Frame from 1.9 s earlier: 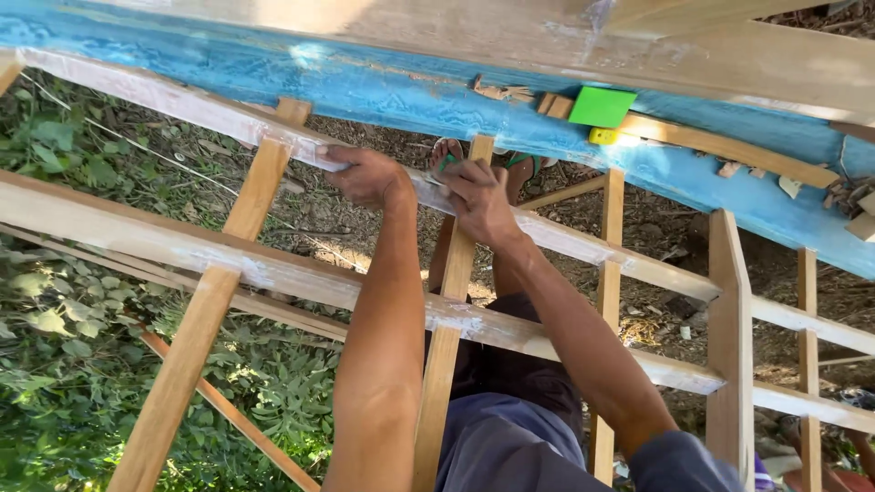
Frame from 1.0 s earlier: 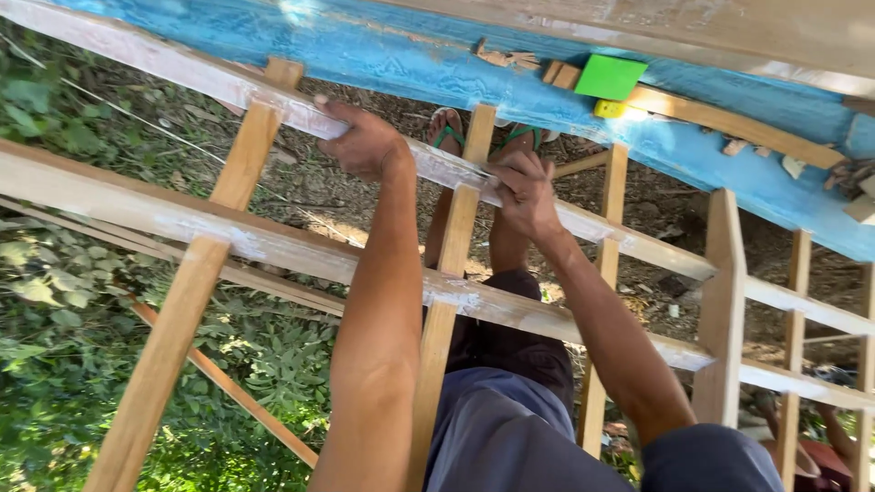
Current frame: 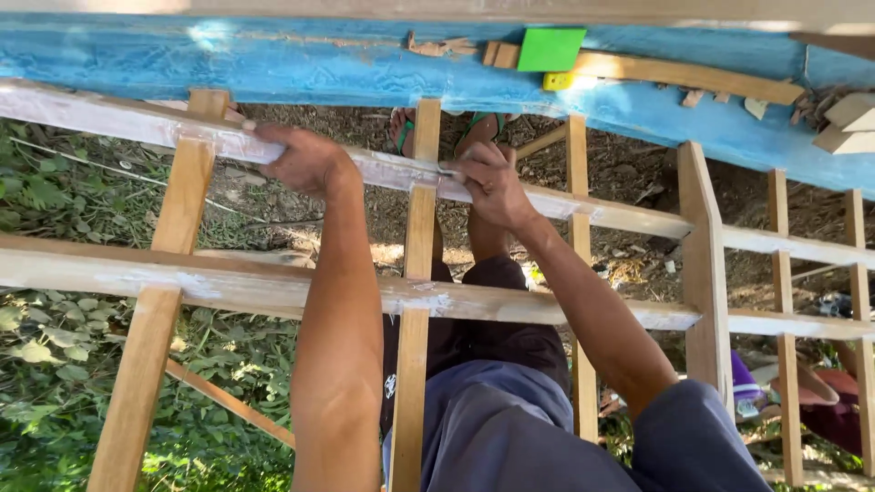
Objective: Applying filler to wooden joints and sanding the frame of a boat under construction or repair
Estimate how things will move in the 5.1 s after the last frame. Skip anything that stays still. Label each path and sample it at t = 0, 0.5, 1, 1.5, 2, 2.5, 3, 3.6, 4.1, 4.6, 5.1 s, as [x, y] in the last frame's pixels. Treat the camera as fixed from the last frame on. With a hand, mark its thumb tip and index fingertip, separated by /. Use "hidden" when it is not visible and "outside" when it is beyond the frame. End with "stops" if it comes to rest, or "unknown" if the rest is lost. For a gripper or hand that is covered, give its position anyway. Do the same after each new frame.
small folded gray sandpaper: [451, 174] [431, 170] [412, 161] [450, 171] [457, 175] [443, 176] [466, 173] [514, 186] [485, 174] [504, 182] [516, 183]
left hand: [255, 123]/[270, 148] [256, 122]/[275, 146] [252, 123]/[271, 148] [251, 122]/[269, 150] [258, 124]/[275, 150] [268, 128]/[285, 156] [257, 127]/[285, 156] [260, 132]/[291, 156] [248, 127]/[279, 153] [259, 122]/[270, 149] [250, 130]/[268, 146]
right hand: [457, 175]/[442, 169] [431, 175]/[424, 168] [418, 174]/[409, 165] [454, 185]/[447, 172] [455, 183]/[450, 168] [444, 178]/[434, 170] [470, 179]/[466, 177] [509, 183]/[503, 178] [482, 173]/[478, 166] [508, 191]/[501, 182] [513, 194]/[505, 181]

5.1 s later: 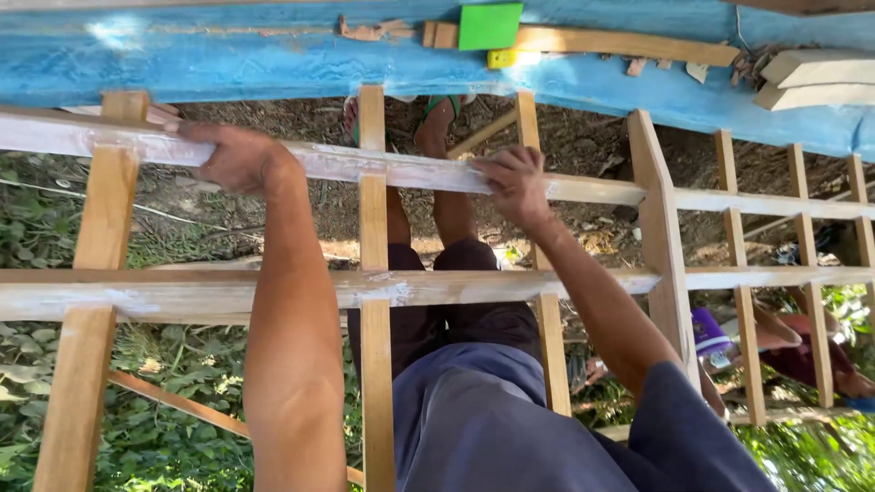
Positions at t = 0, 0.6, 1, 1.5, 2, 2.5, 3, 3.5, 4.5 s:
small folded gray sandpaper: [477, 165] [432, 161] [440, 164] [576, 178] [539, 180] [531, 176] [545, 175] [524, 177] [599, 216]
left hand: [184, 130]/[211, 148] [192, 131]/[209, 156] [182, 136]/[215, 138] [184, 133]/[197, 161] [197, 133]/[222, 138] [193, 132]/[233, 134] [191, 132]/[217, 146] [198, 136]/[209, 159] [613, 217]/[601, 192]
right hand: [476, 177]/[466, 164] [439, 165]/[429, 157] [446, 174]/[432, 161] [582, 177]/[574, 169] [544, 181]/[531, 177] [534, 178]/[527, 171] [549, 169]/[545, 172] [531, 178]/[519, 180] [600, 218]/[602, 217]

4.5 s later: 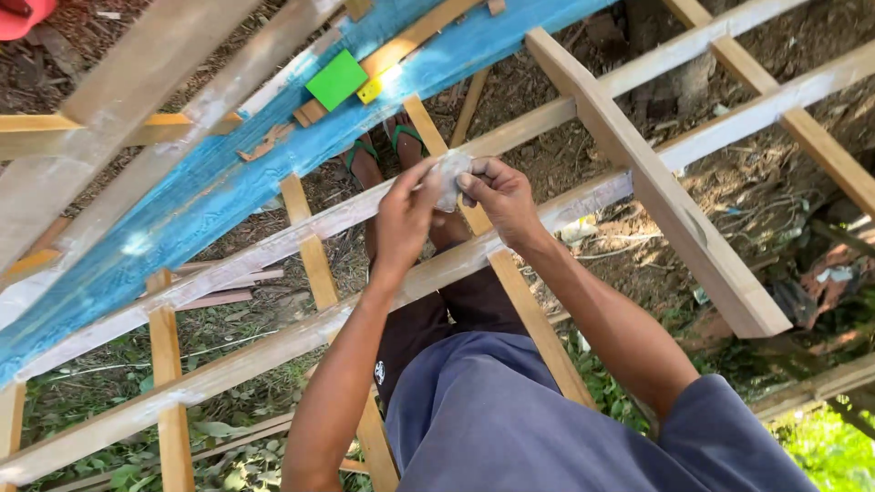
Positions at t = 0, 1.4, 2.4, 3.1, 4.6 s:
small folded gray sandpaper: [450, 178] [427, 166] [436, 162] hidden hidden
left hand: [439, 177]/[437, 159] [426, 170]/[431, 171] [433, 167]/[436, 172] [433, 162]/[436, 167] [439, 167]/[450, 170]
right hand: [461, 177]/[466, 174] [546, 158]/[549, 162] stops

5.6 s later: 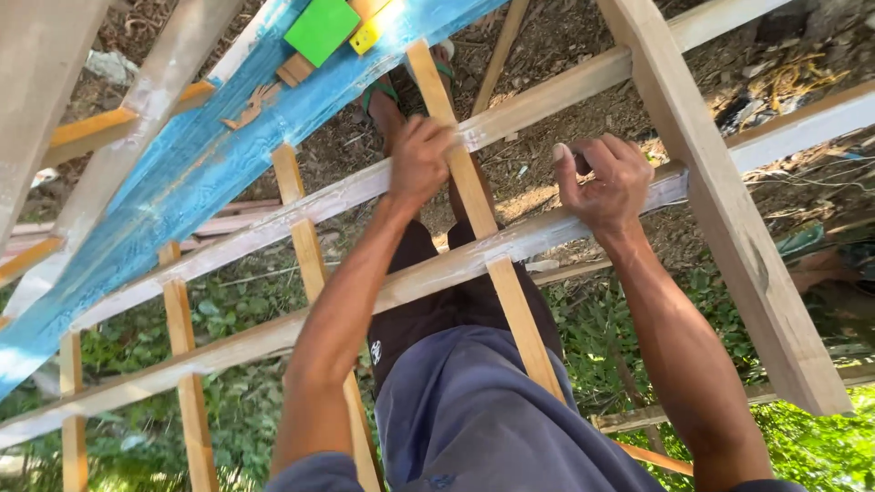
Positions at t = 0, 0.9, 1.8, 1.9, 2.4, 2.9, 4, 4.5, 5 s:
small folded gray sandpaper: hidden [482, 130] [448, 136] [420, 147] [438, 142] [440, 143] [495, 112] [498, 111] [502, 107]
left hand: [453, 138]/[461, 141] [476, 138]/[488, 132] [437, 140]/[451, 140] [409, 151]/[422, 153] [430, 146]/[442, 145] [427, 141]/[441, 148] [480, 108]/[489, 121] [482, 117]/[504, 121] [484, 117]/[506, 115]

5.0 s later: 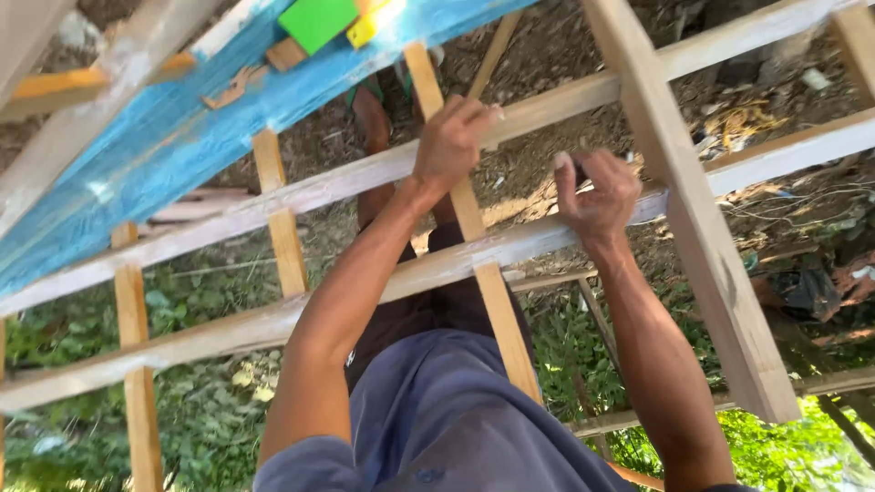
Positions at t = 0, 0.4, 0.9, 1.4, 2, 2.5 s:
small folded gray sandpaper: [495, 113] [415, 139] [447, 142] [473, 123] [436, 141] [425, 141]
left hand: [476, 122]/[498, 122] [403, 149]/[418, 149] [436, 145]/[442, 150] [467, 125]/[478, 134] [429, 142]/[443, 145] [420, 147]/[428, 149]

